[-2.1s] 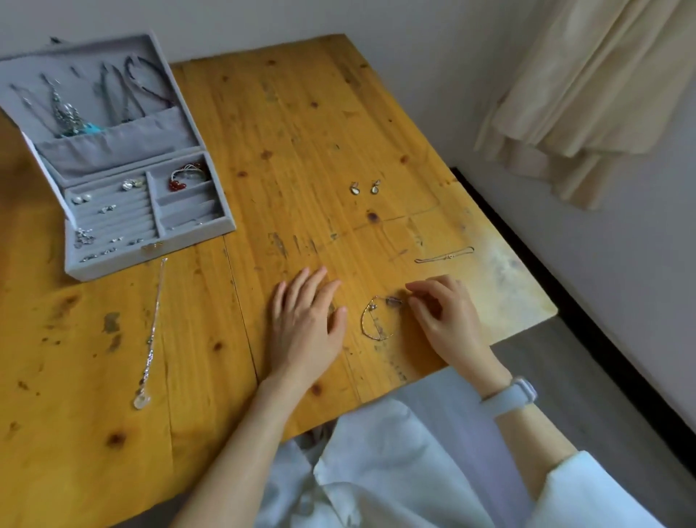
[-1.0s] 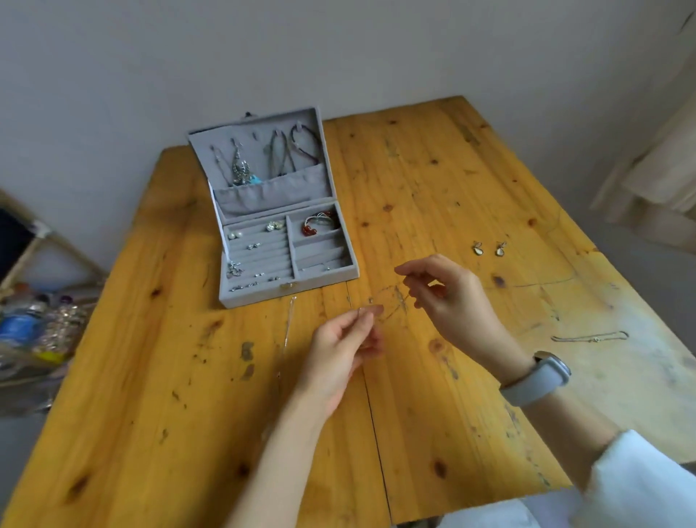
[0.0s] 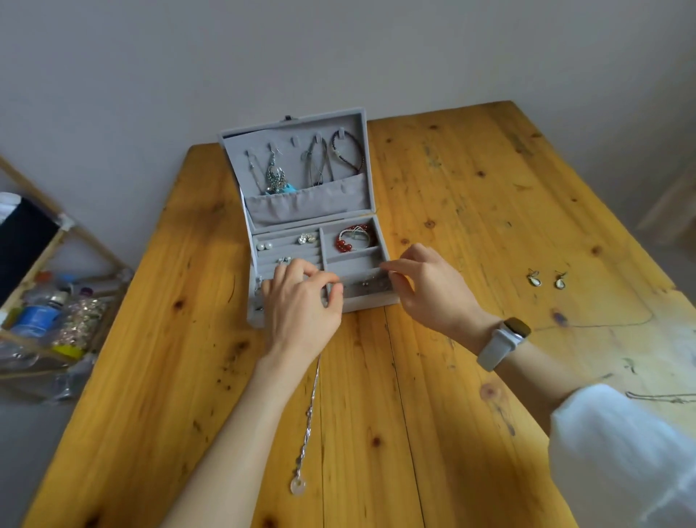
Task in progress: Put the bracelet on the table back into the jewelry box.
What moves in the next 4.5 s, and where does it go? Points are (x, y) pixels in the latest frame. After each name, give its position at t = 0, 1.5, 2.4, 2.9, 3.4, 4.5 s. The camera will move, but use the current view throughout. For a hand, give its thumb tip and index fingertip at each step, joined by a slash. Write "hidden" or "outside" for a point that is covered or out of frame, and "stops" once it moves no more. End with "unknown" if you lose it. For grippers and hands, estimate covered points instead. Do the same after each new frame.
silver necklace with round pendant: (308, 425) (524, 293) (542, 213) (547, 190) (552, 183) (552, 183)
pair of drop earrings: (546, 280) (567, 281) hidden hidden hidden (589, 235)
thin dark chain: (661, 397) (661, 397) hidden hidden hidden (689, 380)
left hand: (335, 284)/(332, 283) (505, 295)/(522, 303) (546, 195)/(557, 199) (554, 170)/(550, 166) (540, 217)/(529, 195) (556, 319)/(545, 288)
right hand: (394, 269)/(381, 262) (554, 275)/(542, 273) (588, 230)/(570, 228) (581, 225)/(572, 221) (590, 222)/(581, 211) (684, 373)/(673, 373)

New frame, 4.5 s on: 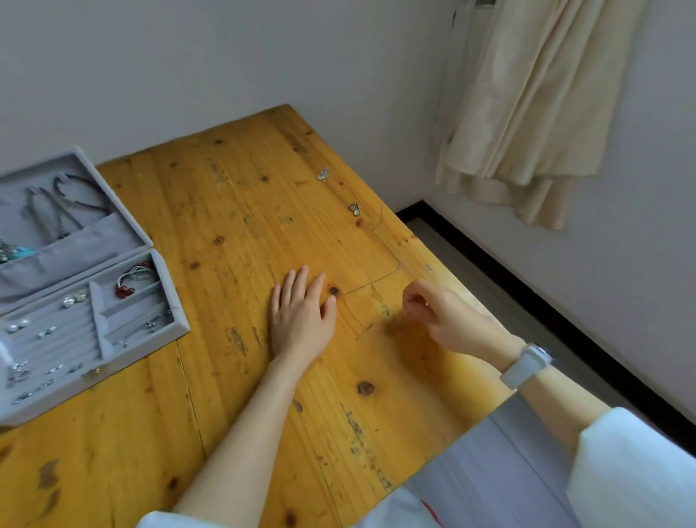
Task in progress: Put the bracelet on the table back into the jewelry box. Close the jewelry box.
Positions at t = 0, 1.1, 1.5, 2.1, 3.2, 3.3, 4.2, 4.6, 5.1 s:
thin dark chain: (409, 308) (343, 168) (344, 171) (346, 174) (340, 181) stops
gray jewelry box: (71, 285) (71, 285) (71, 285) (71, 285) (71, 285) (71, 285) (84, 293) (83, 322) (85, 322)
left hand: (330, 293)/(322, 268) (303, 198)/(297, 187) (305, 191)/(289, 175) (305, 190)/(291, 175) (211, 220)/(220, 211) (154, 233)/(167, 222) outside outside (38, 424)/(8, 380)
right hand: (409, 303)/(402, 307) (354, 161)/(346, 166) (351, 164)/(345, 169) (366, 174)/(351, 163) (260, 201)/(248, 205) (217, 214)/(204, 217) outside/(7, 175) (91, 301)/(69, 293) (133, 370)/(81, 357)

